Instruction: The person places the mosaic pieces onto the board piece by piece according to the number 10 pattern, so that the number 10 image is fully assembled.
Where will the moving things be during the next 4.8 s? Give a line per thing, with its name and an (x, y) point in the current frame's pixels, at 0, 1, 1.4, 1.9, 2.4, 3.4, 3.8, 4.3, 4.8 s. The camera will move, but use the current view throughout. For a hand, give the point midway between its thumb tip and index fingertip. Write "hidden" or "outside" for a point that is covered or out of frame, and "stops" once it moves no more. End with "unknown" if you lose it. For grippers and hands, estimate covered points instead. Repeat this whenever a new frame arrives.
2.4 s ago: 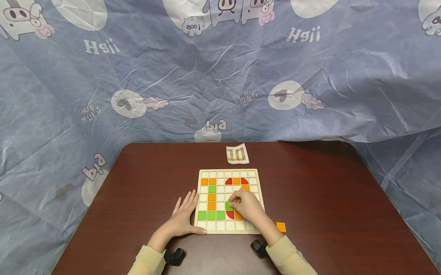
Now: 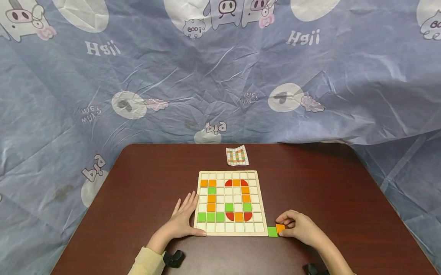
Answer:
orange square mosaic tile: (280, 228) (281, 223) (264, 203) (241, 194) (230, 195) stops
right hand: (283, 230) (282, 225) (268, 204) (247, 193) (236, 193) (236, 196) (248, 194) (266, 207) (270, 219)

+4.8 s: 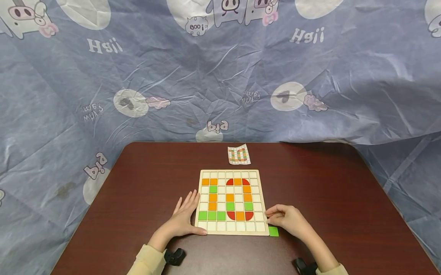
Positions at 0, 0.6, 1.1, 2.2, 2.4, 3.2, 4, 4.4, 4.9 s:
green square mosaic tile: (274, 231) (274, 230) (276, 232) (263, 198) (258, 192) (232, 188) stops
right hand: (271, 219) (274, 231) (277, 235) (264, 198) (258, 192) (238, 186) (235, 188) (236, 190) (239, 189)

